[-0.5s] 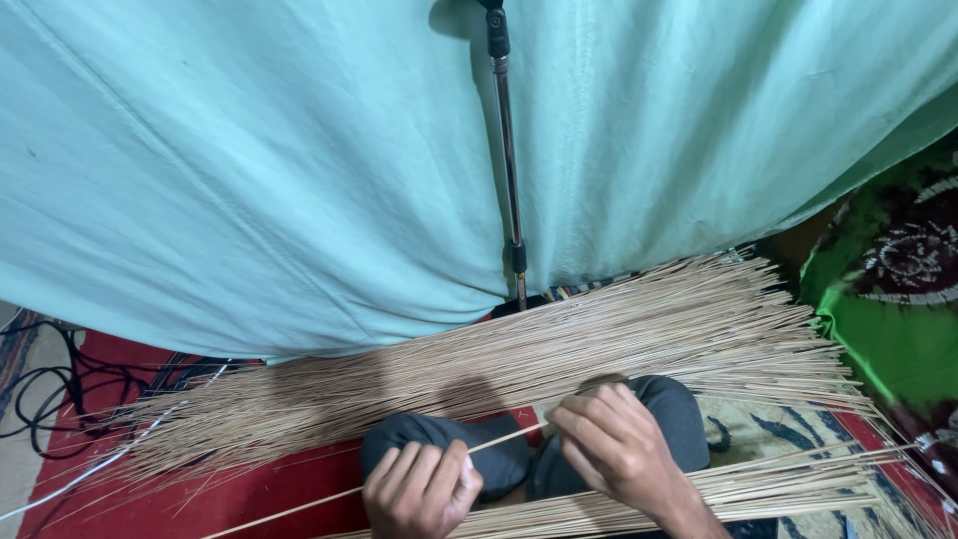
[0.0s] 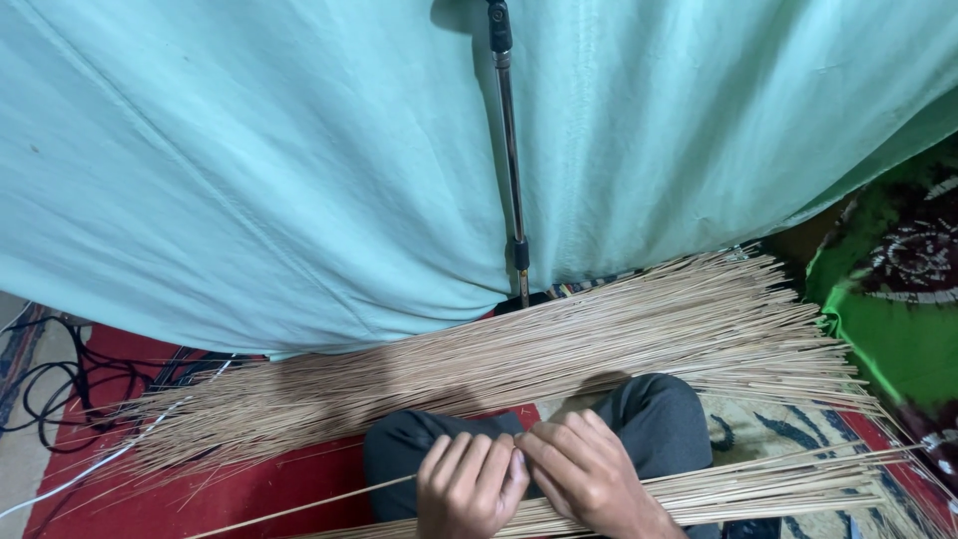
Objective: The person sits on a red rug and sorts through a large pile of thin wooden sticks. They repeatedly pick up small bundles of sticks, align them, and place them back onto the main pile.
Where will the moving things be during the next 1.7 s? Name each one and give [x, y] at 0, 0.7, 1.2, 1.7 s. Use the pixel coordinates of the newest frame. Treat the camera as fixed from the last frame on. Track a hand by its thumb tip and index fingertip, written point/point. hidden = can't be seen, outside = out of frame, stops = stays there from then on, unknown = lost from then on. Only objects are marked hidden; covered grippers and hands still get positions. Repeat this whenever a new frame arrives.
single thin wooden stick: [359, 491] [333, 468] [328, 482] [364, 463]
left hand: [519, 452]/[508, 441] [468, 443]/[465, 440] [490, 445]/[485, 443] [484, 443]/[480, 439]
right hand: [526, 459]/[520, 435] [585, 433]/[577, 410] [593, 435]/[588, 406] [567, 445]/[561, 423]

